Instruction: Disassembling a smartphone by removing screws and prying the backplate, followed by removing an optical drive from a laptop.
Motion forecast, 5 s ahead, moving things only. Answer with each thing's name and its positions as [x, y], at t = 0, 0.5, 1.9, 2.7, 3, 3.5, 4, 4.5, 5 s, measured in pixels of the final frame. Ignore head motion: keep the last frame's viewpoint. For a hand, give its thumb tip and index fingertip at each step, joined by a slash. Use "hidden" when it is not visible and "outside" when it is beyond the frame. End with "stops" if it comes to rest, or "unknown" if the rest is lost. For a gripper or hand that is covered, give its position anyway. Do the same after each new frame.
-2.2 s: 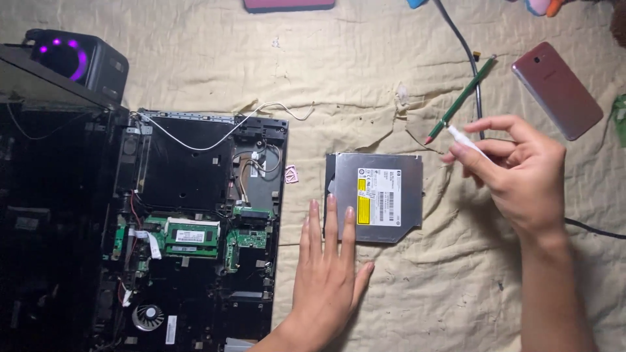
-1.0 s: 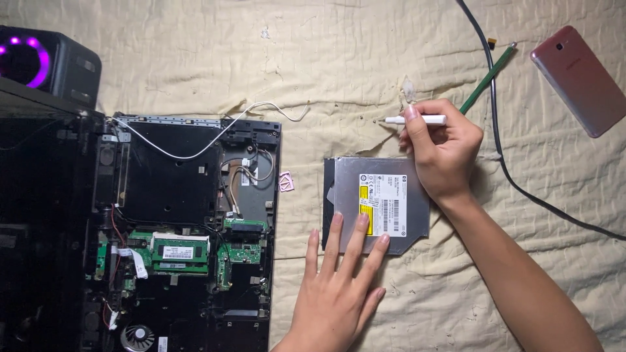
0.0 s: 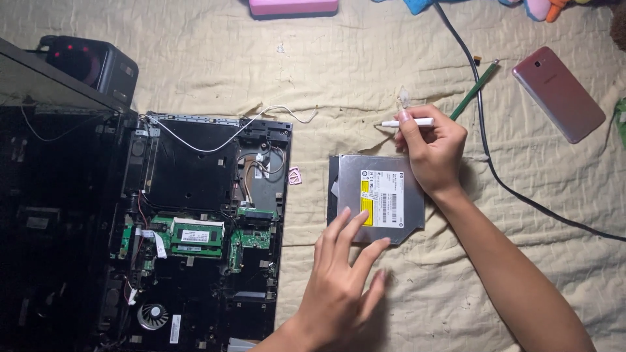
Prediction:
small white screwdriver: [407, 123] [446, 207] [417, 254] [412, 251] [411, 249] [415, 246] [420, 263] [418, 259] [423, 252]
left hand: [386, 273]/[386, 240] [381, 273]/[374, 255] [373, 271]/[368, 258] [371, 273]/[365, 260] [370, 272]/[365, 261] [378, 282]/[363, 248] [372, 273]/[363, 259] [357, 258]/[357, 256] [358, 244]/[358, 231]
right hand: [402, 118]/[399, 120] [443, 203]/[433, 208] [412, 255]/[404, 253] [409, 252]/[400, 250] [408, 250]/[401, 249] [411, 246]/[403, 245] [412, 270]/[407, 260] [412, 265]/[406, 257] [417, 259]/[412, 252]

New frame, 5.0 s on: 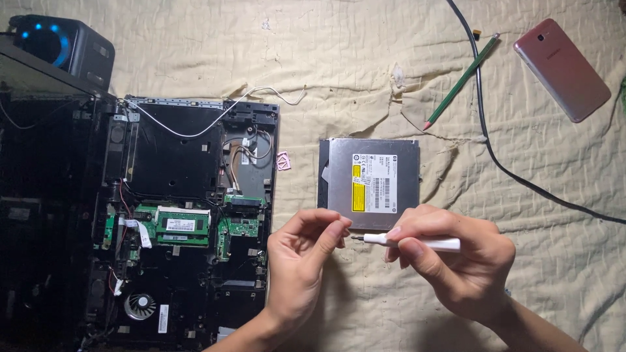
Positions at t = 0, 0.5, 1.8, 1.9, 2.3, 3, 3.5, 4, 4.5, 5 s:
small white screwdriver: [409, 242] [388, 235] [429, 235] [440, 234] [429, 216] [419, 209] stops
left hand: [343, 232]/[344, 219] [336, 225]/[341, 207] [337, 237]/[331, 193] [361, 252]/[354, 206] [386, 276]/[387, 220] stops
right hand: [403, 249]/[398, 241] [379, 243]/[377, 231] [413, 244]/[414, 226] [435, 248]/[432, 227] [442, 236]/[435, 216] [431, 227]/[426, 210] [430, 225]/[426, 210] [422, 211]/[430, 190] [433, 219]/[430, 198] [414, 215]/[426, 197]

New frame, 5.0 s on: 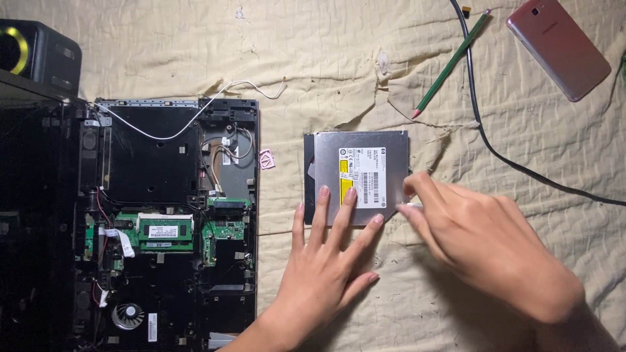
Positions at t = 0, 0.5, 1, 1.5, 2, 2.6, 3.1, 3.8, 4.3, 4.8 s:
right hand: [407, 208]/[419, 189] [423, 208]/[430, 189] [428, 216]/[421, 192] [424, 222]/[417, 193] [414, 216]/[424, 193] [421, 212]/[422, 187] [416, 215]/[424, 188] [421, 217]/[415, 194] [418, 214]/[416, 190] [417, 212]/[415, 192]

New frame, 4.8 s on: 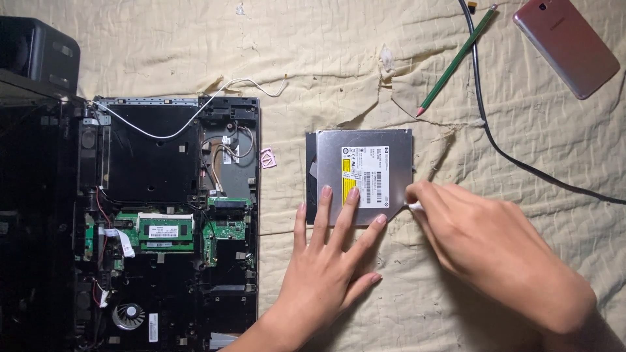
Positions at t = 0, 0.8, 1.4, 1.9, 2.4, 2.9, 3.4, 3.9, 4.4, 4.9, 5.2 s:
small white screwdriver: [416, 206] [413, 204] [410, 204] [423, 206] [417, 207] [425, 204] [411, 203] [423, 209] [418, 181] [374, 90] [375, 91]
right hand: [420, 215]/[419, 194] [422, 216]/[419, 201] [421, 216]/[424, 210] [418, 209]/[422, 206] [421, 214]/[440, 215] [419, 203]/[431, 210] [415, 218]/[417, 205] [420, 212]/[423, 212] [402, 191]/[398, 179] [360, 101]/[357, 93] [360, 99]/[358, 89]

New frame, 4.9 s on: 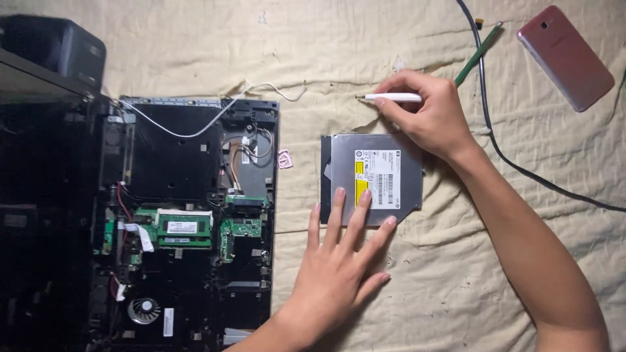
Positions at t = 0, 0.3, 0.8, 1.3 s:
small white screwdriver: [392, 97] [392, 97] [370, 127] [367, 128]
right hand: [379, 106]/[376, 98] [378, 104]/[377, 95] [362, 127]/[360, 126] [359, 126]/[357, 124]

